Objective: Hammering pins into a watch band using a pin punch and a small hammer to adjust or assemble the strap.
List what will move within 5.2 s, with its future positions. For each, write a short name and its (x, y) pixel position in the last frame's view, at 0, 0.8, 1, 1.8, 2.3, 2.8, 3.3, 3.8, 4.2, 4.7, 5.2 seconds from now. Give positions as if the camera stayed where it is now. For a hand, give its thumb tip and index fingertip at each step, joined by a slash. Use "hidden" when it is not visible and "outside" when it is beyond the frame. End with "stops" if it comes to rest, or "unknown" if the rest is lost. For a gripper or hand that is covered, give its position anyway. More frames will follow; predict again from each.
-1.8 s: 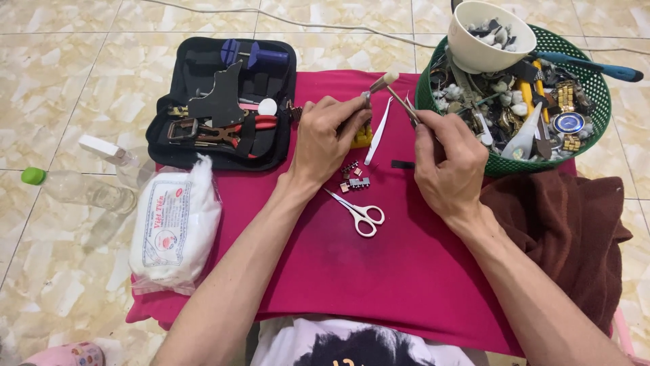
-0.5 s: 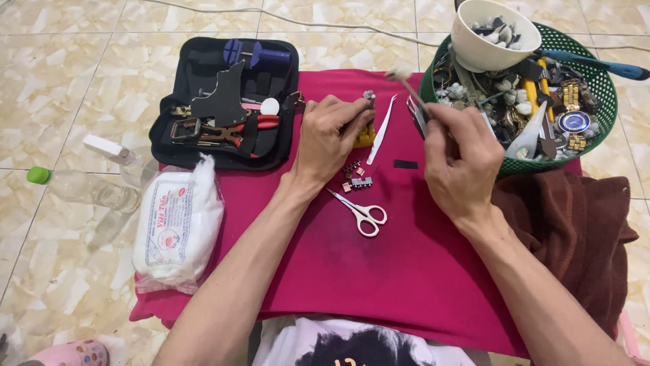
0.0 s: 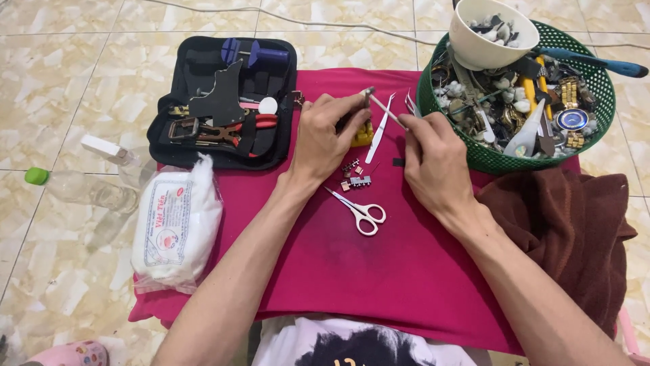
small watchmaker's hammer: (394, 117) (434, 158) stops
metal pin punch: (367, 102) (329, 83) (332, 85) (323, 80) (331, 85) (329, 83) (322, 80) (328, 81) (333, 81) (334, 82) (344, 87)
dark metal watch band section: hidden (345, 109) (350, 108) (337, 109) (342, 111) (344, 107) (334, 118) (342, 121) (346, 119) stops
left hand: (370, 111)/(370, 101) (343, 93)/(338, 84) (350, 96)/(342, 87) (342, 90)/(333, 83) (350, 94)/(341, 88) (340, 88)/(340, 88) (334, 85)/(335, 82) (340, 87)/(340, 84) (343, 88)/(341, 85) (345, 88)/(346, 90) (353, 92)/(350, 96)
right hand: (410, 131)/(399, 117) (358, 113)/(358, 108) (360, 113)/(359, 108) (364, 168)/(363, 163) (361, 124)/(361, 107) (353, 111)/(352, 105) (363, 150)/(356, 143) (357, 114)/(354, 109) stops

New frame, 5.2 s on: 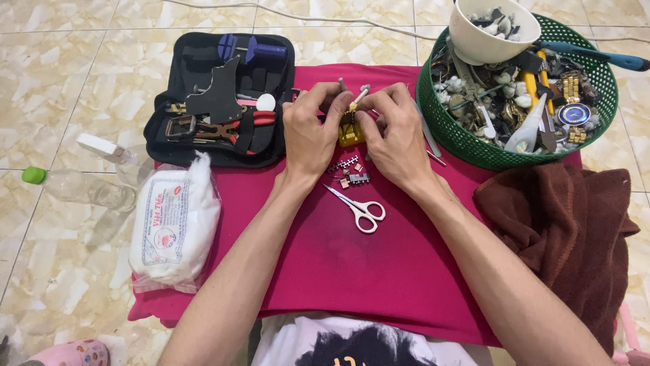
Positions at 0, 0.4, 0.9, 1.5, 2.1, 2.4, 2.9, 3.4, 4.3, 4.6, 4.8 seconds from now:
small watchmaker's hammer: (434, 157) (434, 157) (434, 157) (434, 157) (434, 157) (434, 157) (434, 157) (434, 157) (379, 112) (380, 114) (382, 107)
left hand: (351, 91)/(348, 96) (354, 95)/(350, 95) (343, 88)/(339, 90) (352, 92)/(348, 92) (346, 93)/(347, 94) (349, 94)/(348, 94) (350, 94)/(349, 98) (347, 93)/(347, 102) (358, 99)/(355, 97) stops
right hand: (358, 114)/(357, 110) (358, 116)/(354, 110) (356, 116)/(352, 111) (355, 116)/(353, 111) (355, 117)/(354, 111) (356, 116)/(355, 110) (357, 116)/(354, 110) (355, 117)/(353, 112) (385, 109)/(380, 102) (390, 124)/(388, 116) (391, 117)/(386, 107)

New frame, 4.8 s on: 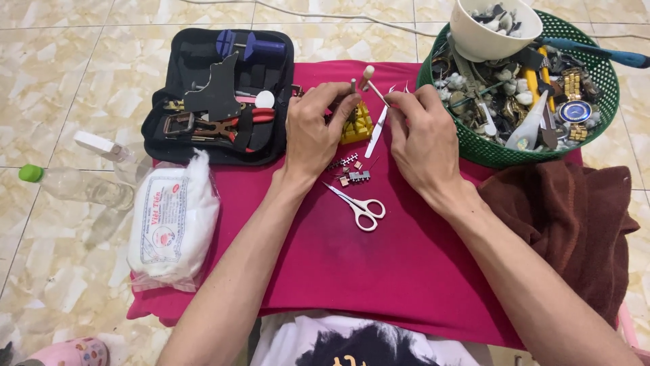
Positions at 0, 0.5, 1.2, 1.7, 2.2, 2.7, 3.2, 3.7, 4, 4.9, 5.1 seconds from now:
small watchmaker's hammer: (384, 101) (392, 94) (397, 88) (385, 104) (389, 97) (395, 96) (399, 89) (397, 90) (388, 93) (401, 91) (388, 97)
dark metal watch band section: (352, 116) (333, 115) (354, 117) stops
right hand: (393, 111)/(388, 101) (400, 111)/(392, 100) (408, 104)/(399, 91) (397, 109)/(388, 105) (404, 108)/(395, 103) (409, 110)/(403, 106) (407, 101)/(402, 99) (405, 103)/(402, 99) (398, 106)/(394, 100) (399, 105)/(396, 102) (396, 107)/(395, 107)

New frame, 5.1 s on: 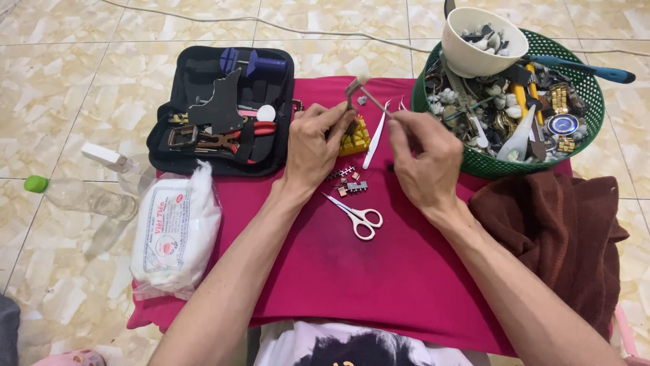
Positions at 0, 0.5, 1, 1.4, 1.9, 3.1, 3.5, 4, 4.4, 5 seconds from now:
right hand: (392, 119)/(390, 119) (394, 117)/(393, 115) (396, 120)/(394, 121) (394, 119)/(392, 120) (398, 119)/(394, 119) (384, 125)/(384, 126) (391, 119)/(391, 121) (402, 118)/(402, 120) (394, 122)/(396, 124) (405, 123)/(400, 122)

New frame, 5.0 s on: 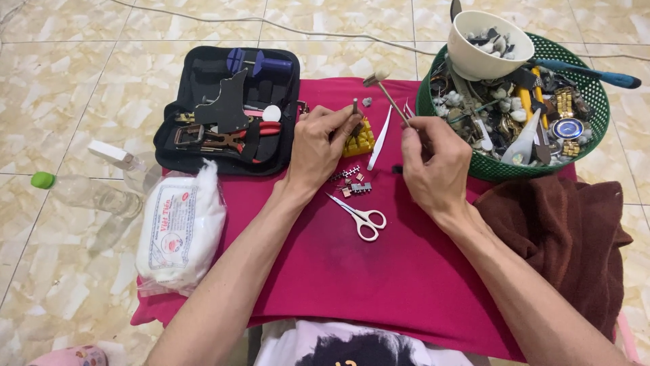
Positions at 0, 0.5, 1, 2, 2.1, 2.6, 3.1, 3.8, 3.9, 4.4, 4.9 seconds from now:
small watchmaker's hammer: (398, 109) (399, 113) (404, 107) (403, 112) (400, 116) (396, 121) (400, 121) (398, 123) (397, 121) (399, 119) (403, 117)
dark metal watch band section: (355, 131) hidden hidden hidden hidden hidden hidden (337, 133) stops
left hand: (354, 117)/(360, 110) (355, 121)/(357, 109) (357, 120)/(359, 109) (355, 121)/(360, 113) (357, 121)/(360, 114) (358, 121)/(357, 117) (358, 122)/(359, 118) (361, 129)/(361, 121) stops
right hand: (409, 125)/(404, 124) (414, 132)/(408, 124) (422, 131)/(413, 119) (412, 137)/(406, 133) (414, 135)/(407, 130) (404, 139)/(403, 142) (413, 138)/(409, 147) (409, 140)/(407, 145) (409, 138)/(407, 144) (411, 138)/(406, 142) (418, 135)/(411, 137)

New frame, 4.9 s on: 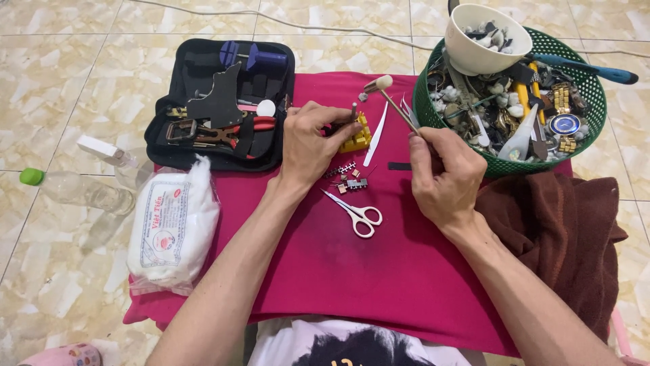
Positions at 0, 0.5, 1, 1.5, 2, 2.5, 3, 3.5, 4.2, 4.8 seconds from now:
small watchmaker's hammer: (402, 114) (393, 123) (386, 130) (374, 119) (360, 107) stops
metal pin punch: (353, 113) (352, 114) (318, 96) (314, 90) (304, 92) (323, 98) (325, 101) (329, 102) (332, 103) (332, 95)
dark metal watch band section: (332, 128) (332, 130) (335, 114) (339, 110) (332, 103) (341, 115) (344, 120) (341, 125) (352, 122) (350, 122)
left hand: (360, 125)/(356, 119) (358, 126)/(357, 118) (338, 102)/(333, 97) (335, 96)/(333, 99) (330, 92)/(327, 95) (346, 104)/(341, 107) (348, 102)/(339, 108) (354, 105)/(342, 108) (353, 108)/(343, 110) (345, 97)/(354, 91)
right hand: (418, 132)/(410, 134) (406, 136)/(403, 139) (402, 142)/(398, 135) (346, 116)/(346, 109) (368, 119)/(369, 116) (361, 129)/(361, 115) (353, 123)/(353, 115) (342, 137)/(350, 116) (364, 121)/(362, 116) (363, 121)/(361, 114)

